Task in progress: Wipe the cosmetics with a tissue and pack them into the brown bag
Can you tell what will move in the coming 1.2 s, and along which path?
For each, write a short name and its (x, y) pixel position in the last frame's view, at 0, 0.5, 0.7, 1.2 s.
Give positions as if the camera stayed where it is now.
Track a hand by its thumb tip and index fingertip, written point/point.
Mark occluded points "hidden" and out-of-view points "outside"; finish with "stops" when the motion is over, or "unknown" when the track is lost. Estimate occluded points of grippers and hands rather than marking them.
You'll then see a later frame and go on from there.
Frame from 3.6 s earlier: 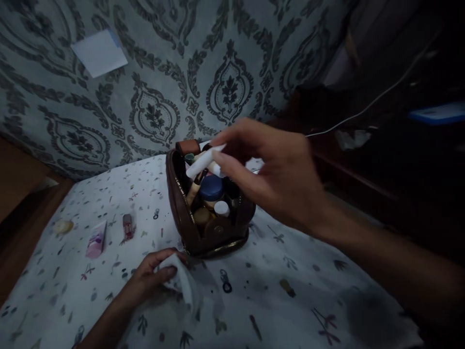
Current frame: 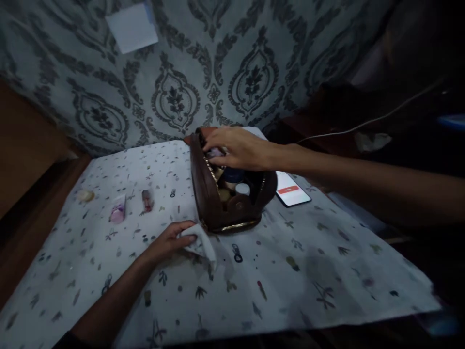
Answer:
white tissue: (201, 243) (150, 214) (141, 196) (161, 196)
left hand: (199, 237)/(204, 235) (142, 214)/(149, 205) (131, 197)/(135, 186) (153, 203)/(150, 188)
right hand: (212, 159)/(204, 155) (195, 224)/(181, 225) (167, 243)/(161, 245) (159, 248)/(153, 248)

